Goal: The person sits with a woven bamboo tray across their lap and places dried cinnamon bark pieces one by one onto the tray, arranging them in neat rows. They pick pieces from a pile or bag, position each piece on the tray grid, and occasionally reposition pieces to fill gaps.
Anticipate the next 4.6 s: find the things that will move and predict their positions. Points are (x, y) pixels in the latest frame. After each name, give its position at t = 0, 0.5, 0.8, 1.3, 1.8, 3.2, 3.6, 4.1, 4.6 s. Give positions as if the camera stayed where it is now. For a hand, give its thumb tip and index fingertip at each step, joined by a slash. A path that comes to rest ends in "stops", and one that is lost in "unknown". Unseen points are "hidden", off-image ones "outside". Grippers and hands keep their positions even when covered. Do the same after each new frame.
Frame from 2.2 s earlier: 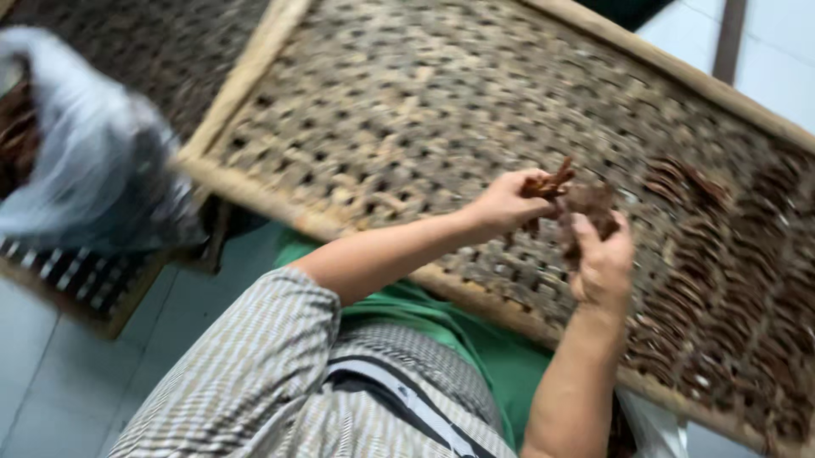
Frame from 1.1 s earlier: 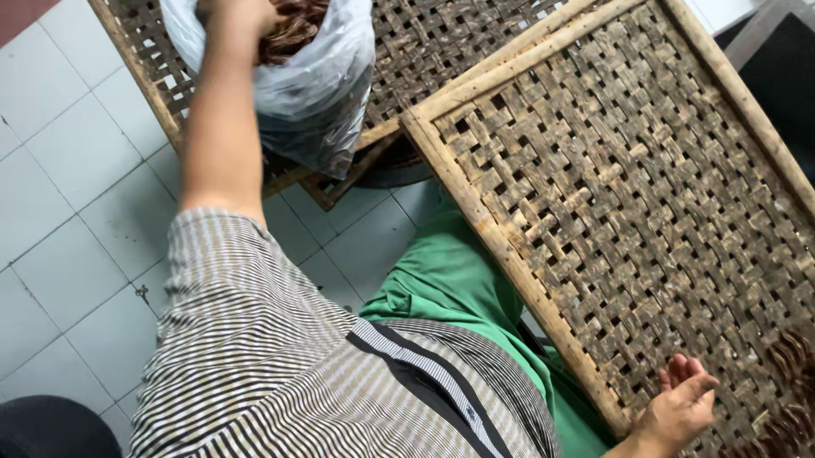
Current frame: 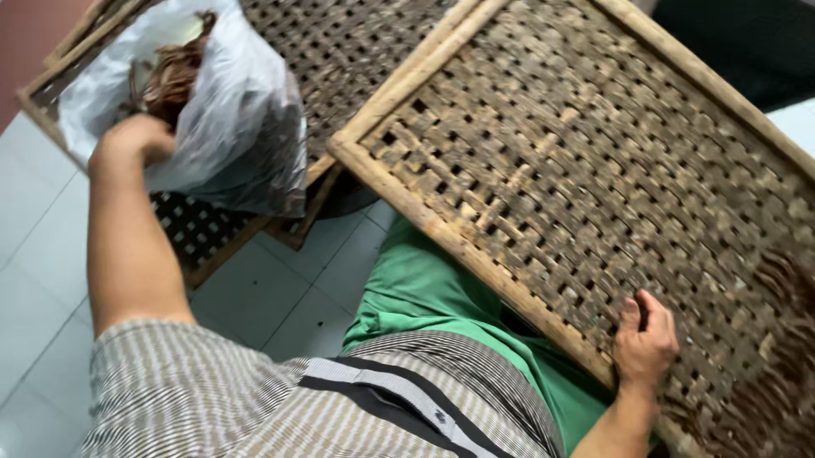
bunch of cinnamon bark pieces: (783, 280) (783, 280) (783, 280) (783, 280) (783, 280) (733, 277) (769, 325) (701, 296) (640, 280)
right hand: (631, 300)/(643, 297) (776, 367)/(787, 364) (811, 307)/outside (788, 306)/(807, 293) (786, 335)/(799, 315) (759, 395)/(770, 386) (799, 399)/(806, 402) (691, 325)/(717, 314) (664, 307)/(685, 302)

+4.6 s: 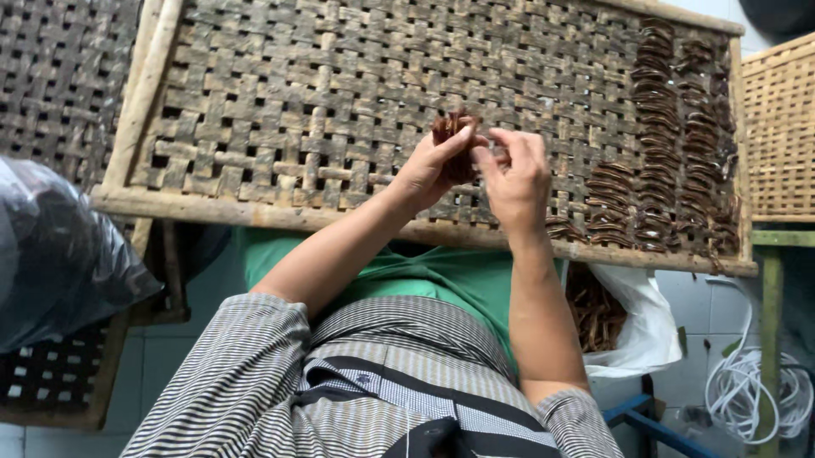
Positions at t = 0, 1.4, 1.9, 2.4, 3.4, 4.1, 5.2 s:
bunch of cinnamon bark pieces: (457, 144) outside hidden hidden hidden hidden hidden
bunch of cinnamon bark pieces: (611, 178) (611, 178) (611, 178) (602, 188) (638, 185) (570, 196) hidden
bunch of cinnamon bark pieces: (607, 214) (607, 214) (607, 214) (607, 214) (607, 214) (607, 214) (589, 209)
left hand: (466, 130)/(479, 127) outside (21, 213)/outside (50, 206)/(21, 208) (561, 206)/(563, 197) (571, 177)/(580, 164) (225, 306)/(208, 289)
right hand: (480, 153)/(491, 138) (538, 177)/(545, 168) (637, 210)/(641, 203) (614, 183)/(608, 166) (624, 191)/(631, 179) (565, 191)/(561, 181) (605, 200)/(598, 190)

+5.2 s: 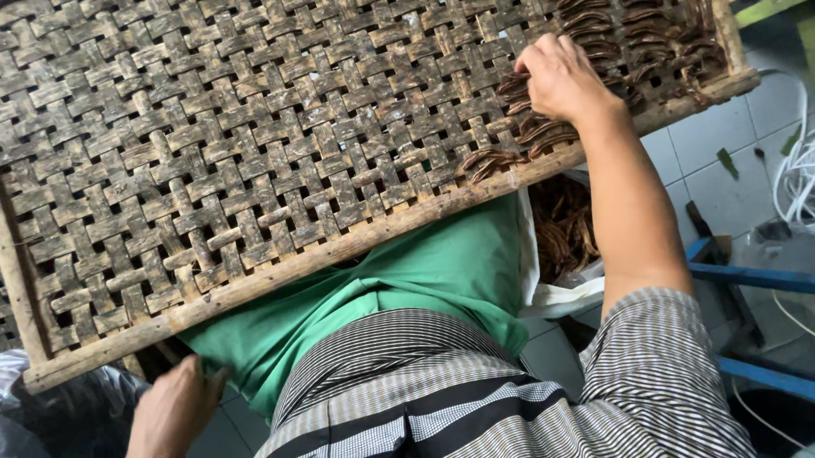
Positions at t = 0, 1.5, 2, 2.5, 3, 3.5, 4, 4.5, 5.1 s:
bunch of cinnamon bark pieces: (525, 95) (529, 113) (534, 120) (548, 110) (472, 132) (370, 158) (364, 175) (366, 188) (355, 195)
left hand: (221, 374)/(201, 366) (430, 143)/(445, 132) (432, 155)/(432, 155) (463, 152)/(465, 137) (459, 133)/(467, 119) (377, 141)/(376, 134) (367, 155)/(368, 149) (372, 167)/(375, 163) (361, 171)/(365, 166)
right hand: (536, 76)/(524, 68) (544, 104)/(528, 91) (558, 106)/(537, 93) (560, 111)/(556, 100) (457, 164)/(462, 119) (562, 133)/(543, 130) (608, 74)/(594, 60) (597, 91)/(599, 69) (605, 97)/(611, 85)

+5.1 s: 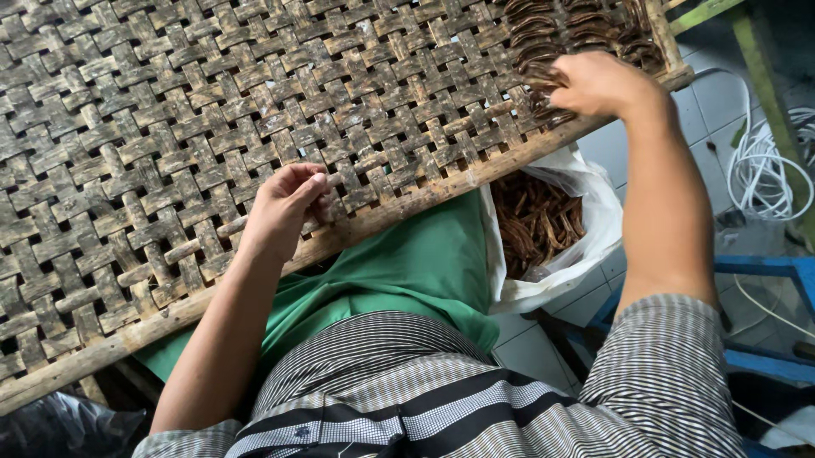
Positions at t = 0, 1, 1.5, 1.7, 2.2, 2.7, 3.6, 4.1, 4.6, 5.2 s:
bunch of cinnamon bark pieces: (315, 201) (317, 200) (378, 135) (358, 137) (352, 127) (209, 167) outside hidden hidden hidden
left hand: (318, 177)/(323, 172) (318, 173)/(322, 167) (349, 140)/(351, 124) (329, 155)/(333, 146) (271, 170)/(276, 162) (210, 141)/(216, 139) outside unknown
right hand: (556, 97)/(561, 85) (602, 67)/(589, 58) (392, 130)/(378, 123) (346, 153)/(344, 137) (336, 139)/(335, 121) (250, 183)/(228, 159) (371, 92)/(365, 92) (453, 100)/(455, 88) (539, 49)/(536, 45) (544, 40)/(540, 32)

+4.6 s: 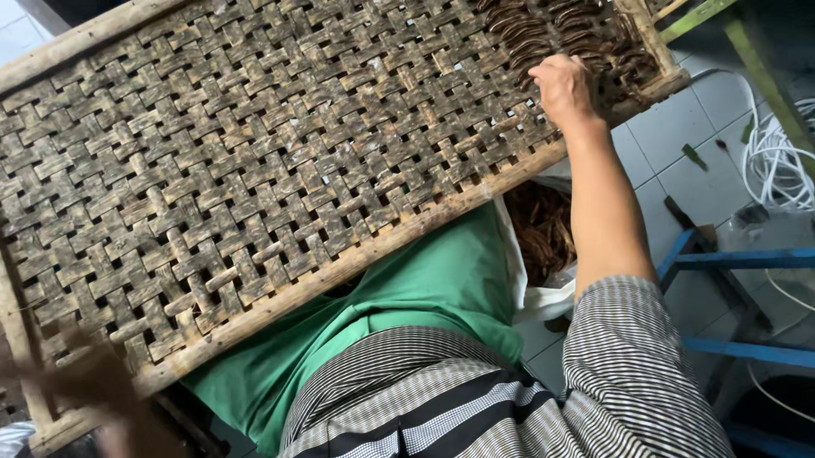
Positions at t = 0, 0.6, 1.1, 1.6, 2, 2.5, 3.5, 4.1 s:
bunch of cinnamon bark pieces: (541, 66) (537, 64) (529, 54) (528, 39) (536, 26) (521, 29) (301, 209) (266, 213)
left hand: (95, 302)/(44, 300) (307, 232)/(284, 204) (322, 231)/(306, 203) (322, 228)/(309, 202) (324, 229)/(311, 202) (324, 230)/(312, 203) (293, 199)/(293, 187) (232, 215)/(243, 208)
right hand: (537, 75)/(533, 71) (541, 66)/(536, 59) (533, 62)/(531, 50) (537, 44)/(535, 27) (552, 39)/(542, 21) (528, 38)/(521, 15) (306, 188)/(307, 188) (270, 215)/(271, 198)

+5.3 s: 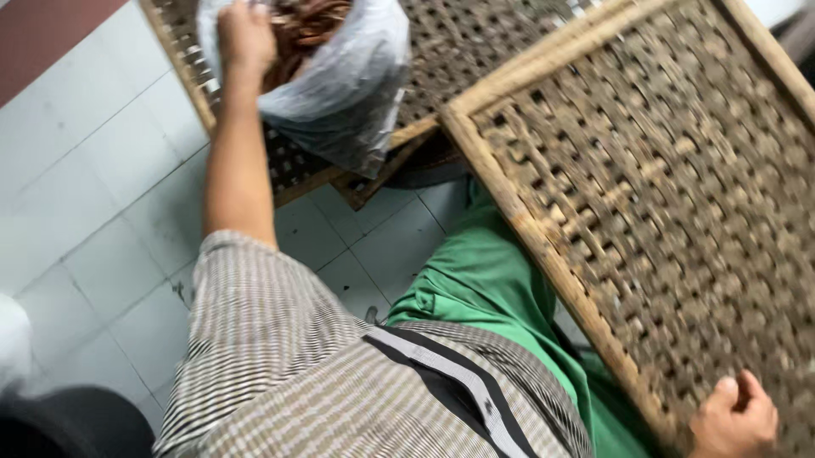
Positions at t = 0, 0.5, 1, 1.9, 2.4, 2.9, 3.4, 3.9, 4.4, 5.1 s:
woven bamboo tray: (681, 223) (720, 302) (724, 270) (697, 252) (659, 257) (628, 262) stops
left hand: outside (457, 154)/(462, 155) (494, 122)/(506, 125) outside unknown
right hand: (728, 394)/(739, 386) outside outside outside outside outside outside outside outside outside

